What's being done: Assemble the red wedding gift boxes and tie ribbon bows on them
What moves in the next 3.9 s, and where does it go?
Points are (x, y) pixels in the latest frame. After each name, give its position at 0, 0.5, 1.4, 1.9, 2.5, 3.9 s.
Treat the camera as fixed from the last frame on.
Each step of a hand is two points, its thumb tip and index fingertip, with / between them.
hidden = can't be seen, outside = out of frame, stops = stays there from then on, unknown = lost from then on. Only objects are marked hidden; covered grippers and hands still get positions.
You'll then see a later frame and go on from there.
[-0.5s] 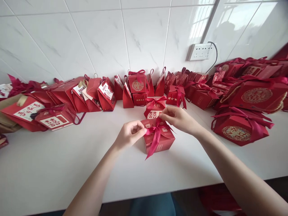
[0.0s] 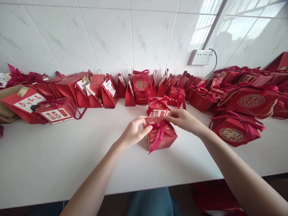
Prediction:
left hand: (151, 126)/(145, 131) (149, 121)/(146, 128) (155, 135)/(145, 148) (148, 135)/(138, 137) (141, 144)/(138, 142) (140, 119)/(139, 125)
right hand: (162, 118)/(170, 123) (169, 129)/(175, 134) (180, 128)/(180, 139) (176, 139)/(182, 151) (179, 150)/(181, 157) (167, 149)/(171, 115)

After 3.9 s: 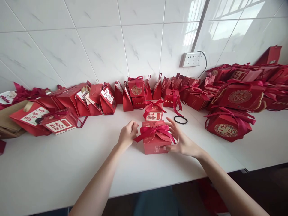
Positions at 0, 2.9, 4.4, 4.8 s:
red gift box with white label and ribbon bow: (153, 112) (153, 112) (144, 122) (144, 122)
left hand: (137, 123)/(137, 129) (136, 131)/(137, 131) (134, 117)/(132, 123) (134, 119)/(131, 116)

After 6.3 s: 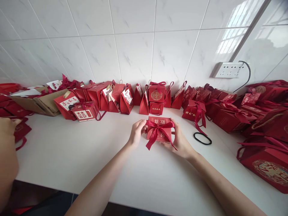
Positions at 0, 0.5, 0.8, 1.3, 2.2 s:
left hand: (146, 120)/(145, 129) (147, 122)/(144, 129) (151, 123)/(146, 130) (152, 126)/(152, 130) (149, 125)/(148, 127)
right hand: (161, 141)/(170, 118) (161, 141)/(170, 117) (165, 142)/(169, 117) (174, 124)/(174, 131) (166, 146)/(170, 117)

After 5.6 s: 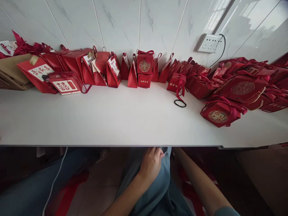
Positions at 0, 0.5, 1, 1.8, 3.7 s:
left hand: (160, 154)/(162, 157) (160, 214)/outside (163, 152)/(160, 143) (163, 158)/(161, 148) unknown

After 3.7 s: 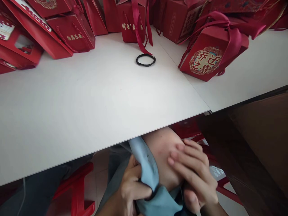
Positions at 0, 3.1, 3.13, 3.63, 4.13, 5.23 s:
red gift box with white label and cord handles: outside outside outside outside (34, 67) (90, 78)

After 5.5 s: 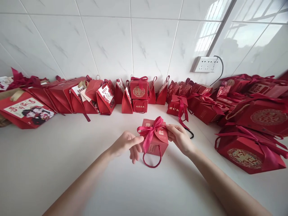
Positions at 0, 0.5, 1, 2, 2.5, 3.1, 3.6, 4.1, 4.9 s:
red gift box with white label and cord handles: (154, 137) (149, 136) (147, 138) (147, 138) (151, 145) (148, 151) stops
left hand: (145, 138)/(139, 154) (139, 130)/(138, 142) (116, 118)/(113, 128) (134, 127)/(139, 121) (135, 126)/(132, 128) (136, 135)/(133, 151) (138, 144)/(133, 153) (134, 149)/(134, 160) (138, 149)/(136, 159)
right hand: (165, 124)/(174, 135) (163, 132)/(172, 140) (191, 120)/(199, 129) (159, 136)/(164, 142) (182, 145)/(184, 151) (169, 137)/(172, 152) (165, 138)/(172, 148) (166, 144)/(171, 151) (163, 145)/(169, 155)

